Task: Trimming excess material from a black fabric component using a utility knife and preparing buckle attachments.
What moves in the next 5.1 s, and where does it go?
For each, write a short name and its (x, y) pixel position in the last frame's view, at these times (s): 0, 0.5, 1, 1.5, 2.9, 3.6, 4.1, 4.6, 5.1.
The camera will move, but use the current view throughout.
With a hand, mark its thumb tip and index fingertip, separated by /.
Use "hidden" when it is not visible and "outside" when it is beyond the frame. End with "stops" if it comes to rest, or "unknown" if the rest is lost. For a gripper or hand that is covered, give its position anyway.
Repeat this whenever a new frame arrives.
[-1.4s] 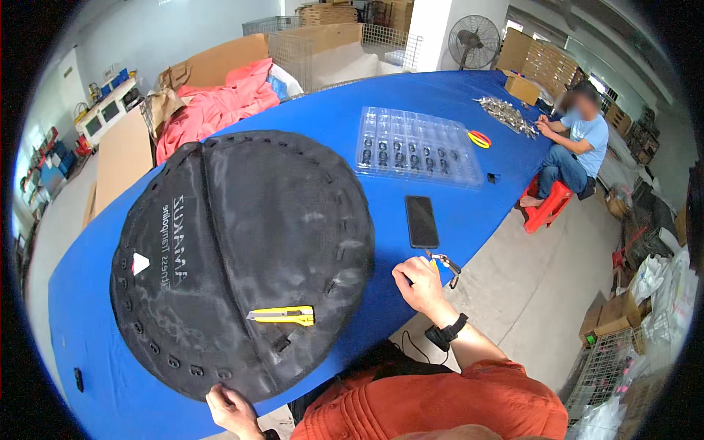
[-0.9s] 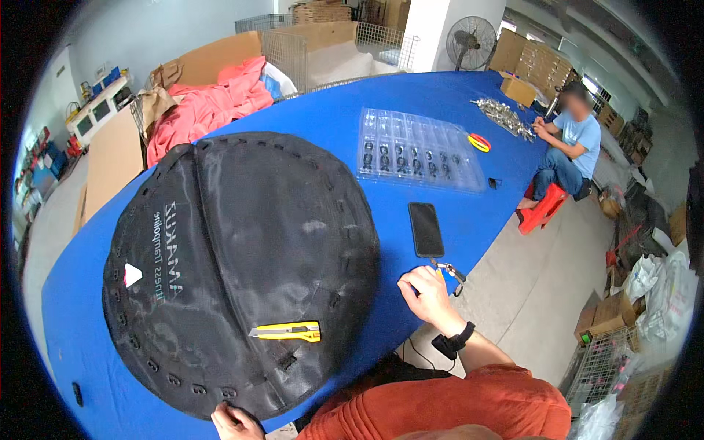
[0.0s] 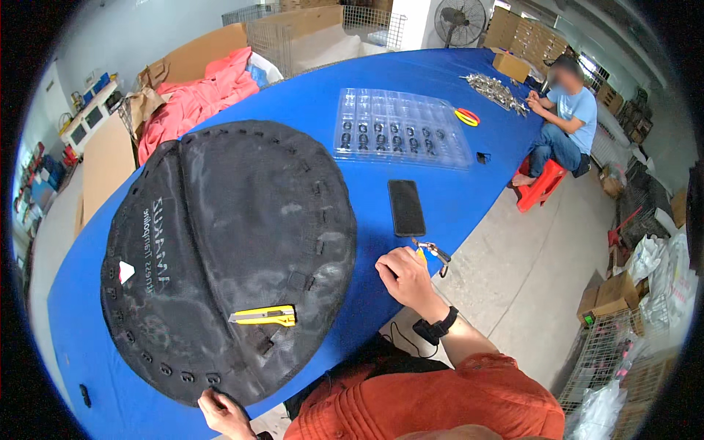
right hand: (380, 265)/(382, 264) (367, 336)/(356, 330) (546, 331)/(560, 326) (508, 348)/(507, 327) (538, 340)/(534, 338) (523, 355)/(520, 368) (533, 357)/(550, 367) (400, 297)/(390, 257) (440, 374)/(412, 326)

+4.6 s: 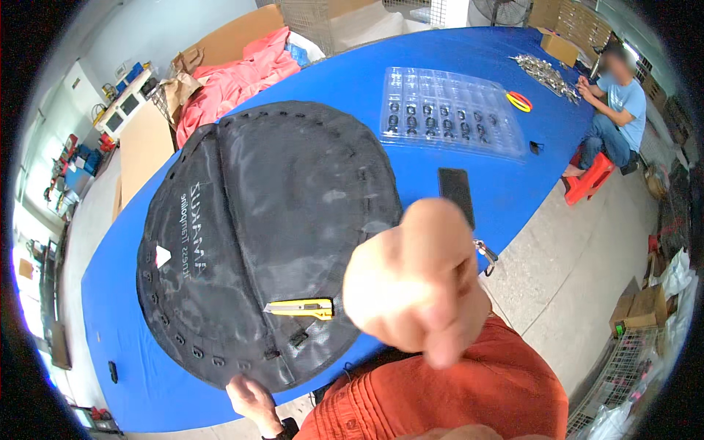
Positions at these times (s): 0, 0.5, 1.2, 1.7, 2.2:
right hand: (444, 351)/(440, 305) (469, 421)/(451, 359) (536, 428)/(535, 439) (448, 428)/(450, 404) (438, 421)/(418, 411)

